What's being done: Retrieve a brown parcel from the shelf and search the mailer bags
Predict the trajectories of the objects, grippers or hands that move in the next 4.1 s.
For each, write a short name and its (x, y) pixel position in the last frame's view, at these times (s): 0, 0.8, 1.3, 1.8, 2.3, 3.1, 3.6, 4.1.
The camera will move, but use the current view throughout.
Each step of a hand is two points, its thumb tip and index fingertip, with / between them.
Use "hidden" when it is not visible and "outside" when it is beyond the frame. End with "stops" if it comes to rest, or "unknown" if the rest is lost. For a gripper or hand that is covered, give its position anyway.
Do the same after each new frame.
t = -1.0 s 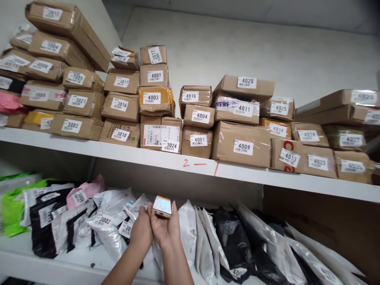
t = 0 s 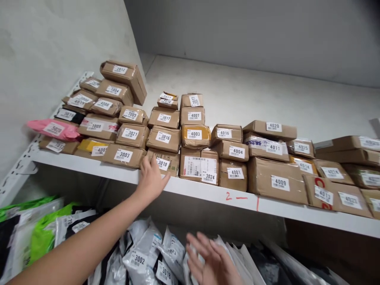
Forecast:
brown parcel labeled 3017: (164, 118) (164, 118) (164, 118) (164, 118) (167, 115) (169, 110) (169, 111) (166, 114)
left hand: (167, 172)/(153, 156) (169, 162)/(151, 149) (178, 166)/(152, 149) (176, 168)/(150, 148) (178, 165)/(153, 146) (148, 170)/(160, 145) unknown
right hand: (206, 225)/(200, 218) (166, 151)/(165, 130) (165, 152)/(166, 130) (164, 150)/(162, 128) (166, 148)/(164, 125) (167, 142)/(166, 121) (166, 144)/(166, 121) (165, 148)/(163, 125)

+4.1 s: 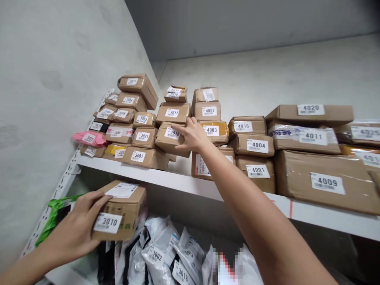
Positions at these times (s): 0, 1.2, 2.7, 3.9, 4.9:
brown parcel labeled 3016: (172, 136) (171, 141) (174, 161) stops
brown parcel labeled 3017: (173, 113) (176, 117) (174, 137) stops
small flat parcel labeled 4018: (176, 97) (177, 100) (176, 120) stops
small yellow-taped parcel labeled 4017: (176, 91) (178, 93) (174, 113) stops
small brown box with sideways label: (206, 95) (206, 95) (206, 95) (194, 93) hidden
brown box labeled 4007: (208, 111) (208, 111) (202, 112) (210, 110) (222, 109)
yellow-taped parcel labeled 4003: (213, 131) (213, 131) (204, 133) (207, 134) (214, 134)
right hand: (175, 147)/(171, 124) (175, 153)/(171, 129) (190, 128)/(211, 104) (192, 112)/(220, 102) (202, 109)/(232, 95)

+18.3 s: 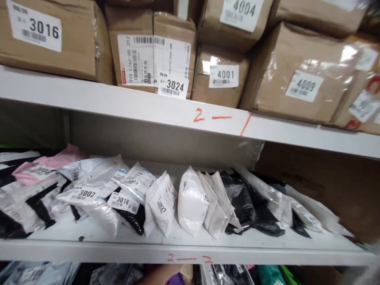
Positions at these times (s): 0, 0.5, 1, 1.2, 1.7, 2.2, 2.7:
smartphone: hidden hidden outside outside outside outside (341, 257)
white mailer bag: (192, 202) (192, 202) (191, 192) (188, 195) (203, 196) (203, 196) hidden
black mailer bag: (236, 199) (236, 199) (236, 199) (236, 199) (250, 199) (242, 192) (254, 189)

